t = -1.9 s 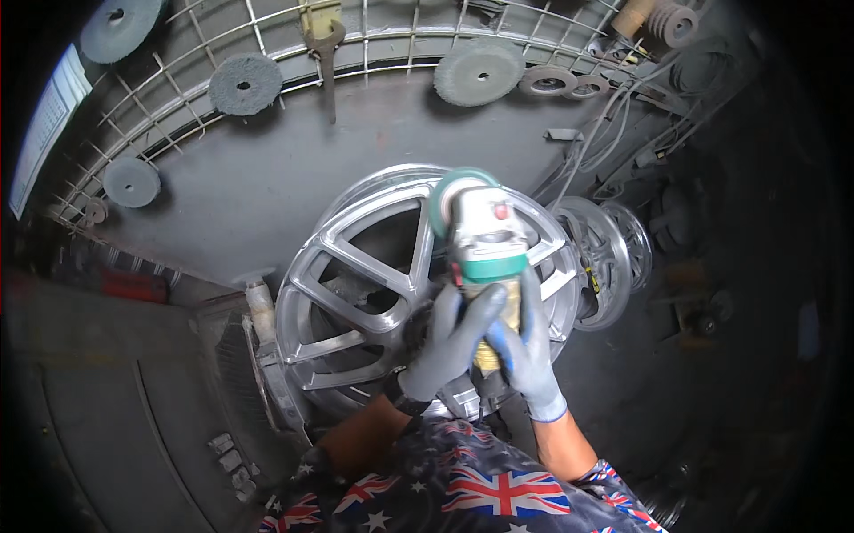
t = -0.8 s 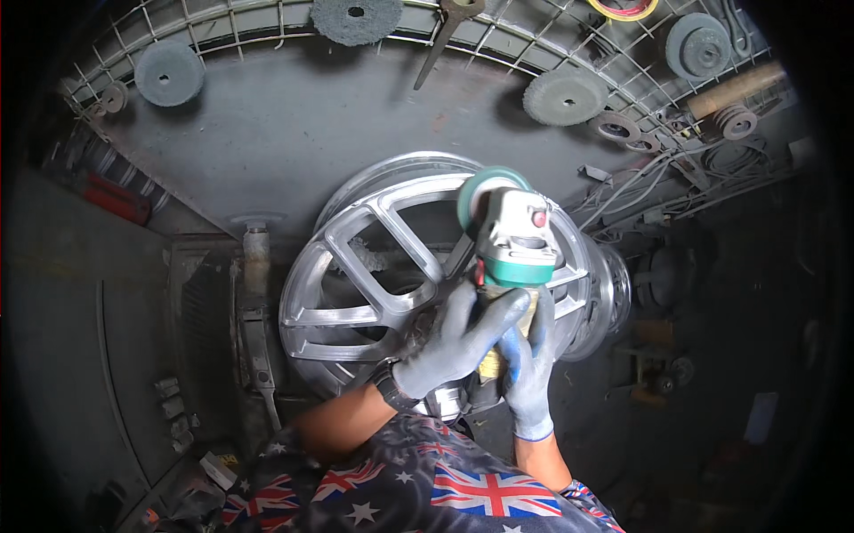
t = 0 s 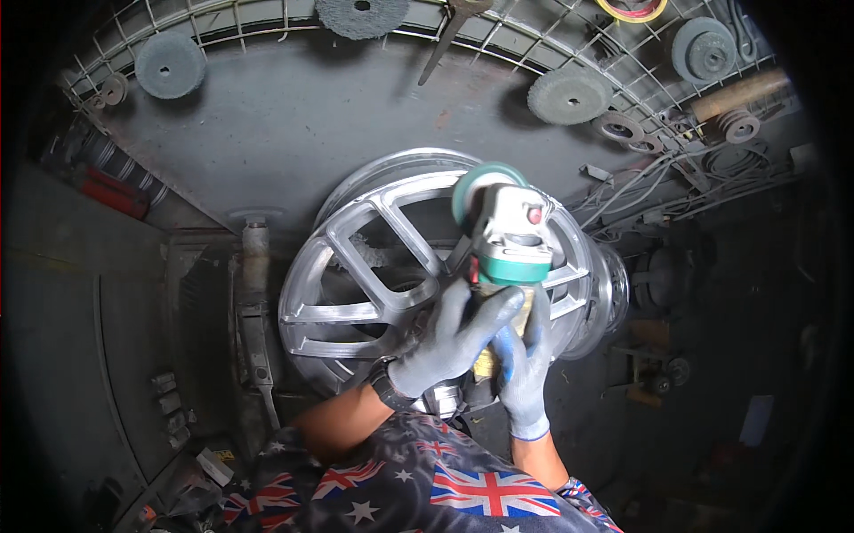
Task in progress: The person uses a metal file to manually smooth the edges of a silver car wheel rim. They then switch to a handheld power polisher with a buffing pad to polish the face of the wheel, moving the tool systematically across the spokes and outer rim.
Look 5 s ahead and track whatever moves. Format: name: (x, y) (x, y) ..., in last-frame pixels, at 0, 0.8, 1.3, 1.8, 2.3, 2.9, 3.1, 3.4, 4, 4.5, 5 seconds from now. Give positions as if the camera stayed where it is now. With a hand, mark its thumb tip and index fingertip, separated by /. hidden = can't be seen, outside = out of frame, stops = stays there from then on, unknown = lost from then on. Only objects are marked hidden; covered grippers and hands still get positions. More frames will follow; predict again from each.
angle grinder polisher with green buffing pad: (507, 265) (504, 264) (502, 263) (513, 271) (518, 274) (530, 278) (502, 264) (513, 269) (498, 273) (523, 275) (523, 267)
left hand: (508, 310)/(507, 280) (508, 305)/(508, 277) (509, 306)/(511, 281) (511, 307)/(511, 282) (511, 306)/(515, 283) (521, 307)/(526, 282) (503, 298)/(510, 275) (509, 303)/(512, 280) (510, 305)/(508, 283) (526, 304)/(528, 287) (519, 294)/(518, 275)

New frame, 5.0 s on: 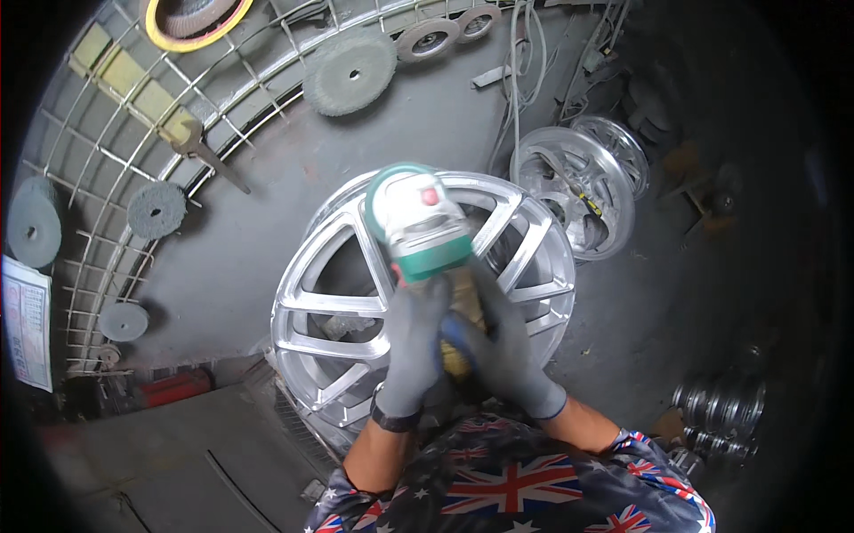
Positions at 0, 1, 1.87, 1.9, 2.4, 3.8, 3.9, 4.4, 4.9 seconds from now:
angle grinder polisher with green buffing pad: (434, 257) (423, 265) (448, 258) (461, 256) (370, 292) (429, 257) (389, 287) (415, 270) (399, 276)
left hand: (441, 289)/(443, 263) (420, 285)/(433, 263) (440, 285)/(446, 259) (459, 287)/(458, 260) (370, 314)/(386, 279) (437, 288)/(444, 264) (408, 312)/(417, 281) (421, 303)/(431, 276) (403, 315)/(418, 285)
right hand: (441, 323)/(461, 254) (442, 325)/(460, 257) (456, 318)/(474, 255) (468, 315)/(486, 256) (413, 352)/(417, 265) (446, 327)/(457, 254) (428, 344)/(426, 266) (433, 337)/(442, 263) (420, 347)/(424, 274)

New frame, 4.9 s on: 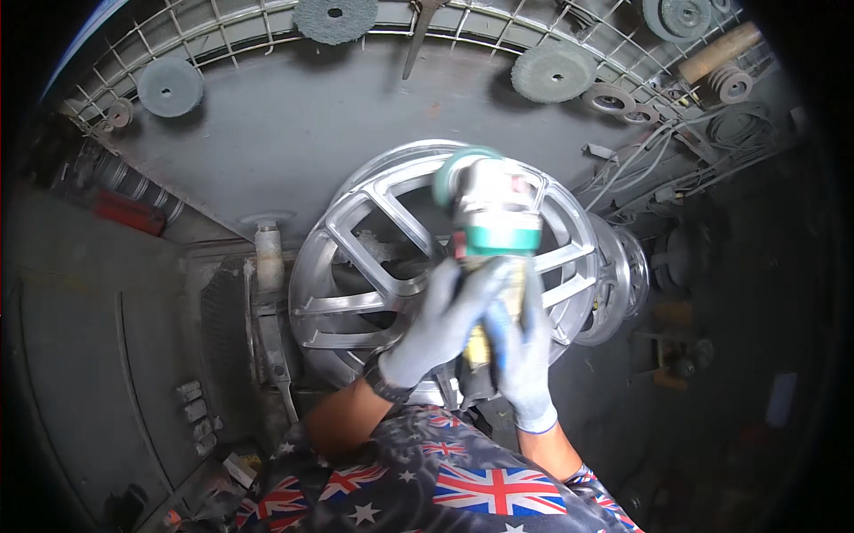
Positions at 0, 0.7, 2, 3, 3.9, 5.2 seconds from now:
left hand: (489, 273)/(500, 259) (498, 273)/(504, 261) (501, 285)/(500, 261) (491, 273)/(489, 259) (486, 266)/(488, 254) (484, 257)/(489, 246)
right hand: (483, 309)/(512, 253) (485, 305)/(515, 250) (489, 313)/(524, 264) (495, 315)/(532, 269) stops

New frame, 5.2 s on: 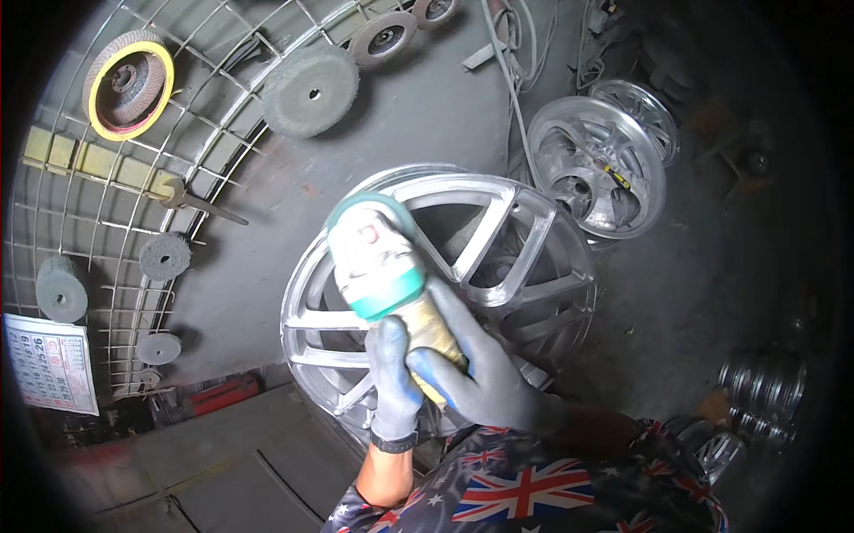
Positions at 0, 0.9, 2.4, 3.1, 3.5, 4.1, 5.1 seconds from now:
angle grinder polisher with green buffing pad: (387, 289) (385, 289) (384, 289) (421, 267) (439, 264) (454, 254) (461, 251)
left hand: (382, 320)/(406, 284) (379, 315)/(407, 280) (386, 318)/(409, 290) (436, 295)/(449, 270) (452, 297)/(459, 263) (458, 294)/(462, 255) (467, 287)/(475, 253)
right hand: (425, 358)/(434, 284) (423, 354)/(433, 282) (412, 353)/(414, 281) (452, 327)/(457, 261) (465, 324)/(476, 257) (472, 320)/(484, 258) (476, 319)/(487, 257)

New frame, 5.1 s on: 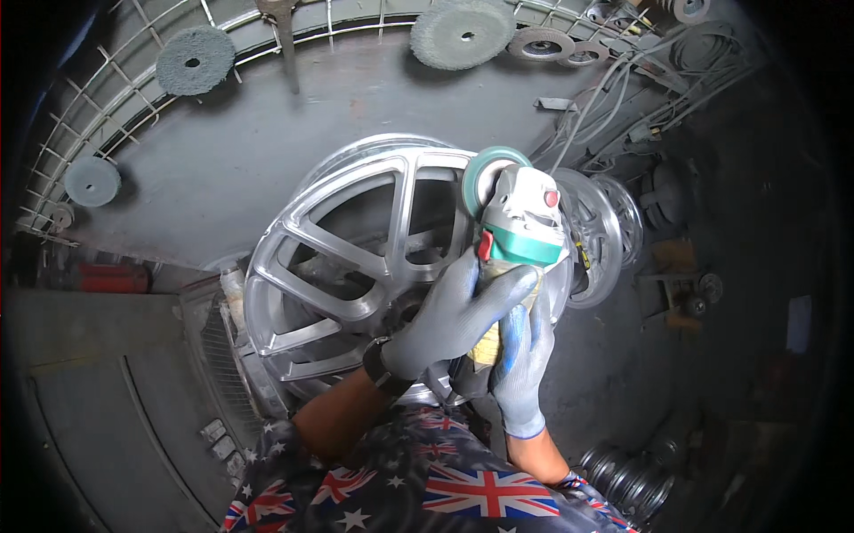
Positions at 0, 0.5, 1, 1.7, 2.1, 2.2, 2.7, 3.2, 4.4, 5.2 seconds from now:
angle grinder polisher with green buffing pad: (516, 245) (506, 252) (496, 255) (490, 260) (480, 262) (504, 264) (495, 259) (489, 257) (454, 255) (455, 255)
left hand: (520, 278)/(522, 253) (502, 285)/(503, 252) (488, 289)/(486, 258) (488, 295)/(492, 261) (477, 298)/(481, 275) (492, 296)/(498, 271) (484, 293)/(483, 261) (482, 294)/(479, 260) (458, 294)/(465, 265) (447, 296)/(448, 270)
right hand: (501, 309)/(526, 262) (484, 315)/(517, 262) (476, 318)/(511, 261) (478, 323)/(504, 266) (471, 327)/(501, 270) (483, 325)/(512, 272) (471, 323)/(504, 269) (471, 322)/(505, 262) (447, 326)/(488, 262) (439, 328)/(480, 262)

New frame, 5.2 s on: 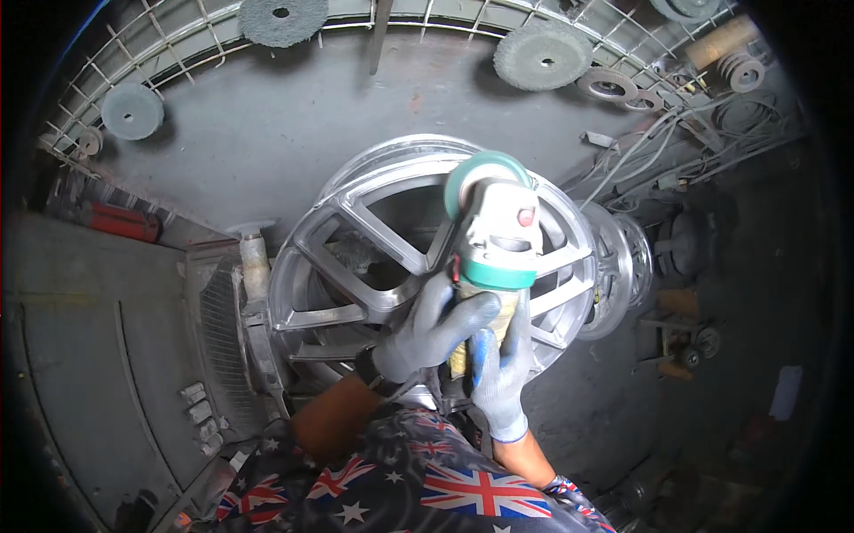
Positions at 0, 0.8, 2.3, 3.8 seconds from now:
angle grinder polisher with green buffing pad: (495, 265) (496, 264) (528, 272) (494, 268)
left hand: (483, 304)/(485, 278) (479, 302)/(489, 270) (508, 304)/(516, 280) (472, 306)/(479, 272)
right hand: (468, 333)/(517, 276) (468, 331)/(511, 276) (486, 330)/(532, 284) (460, 333)/(512, 281)

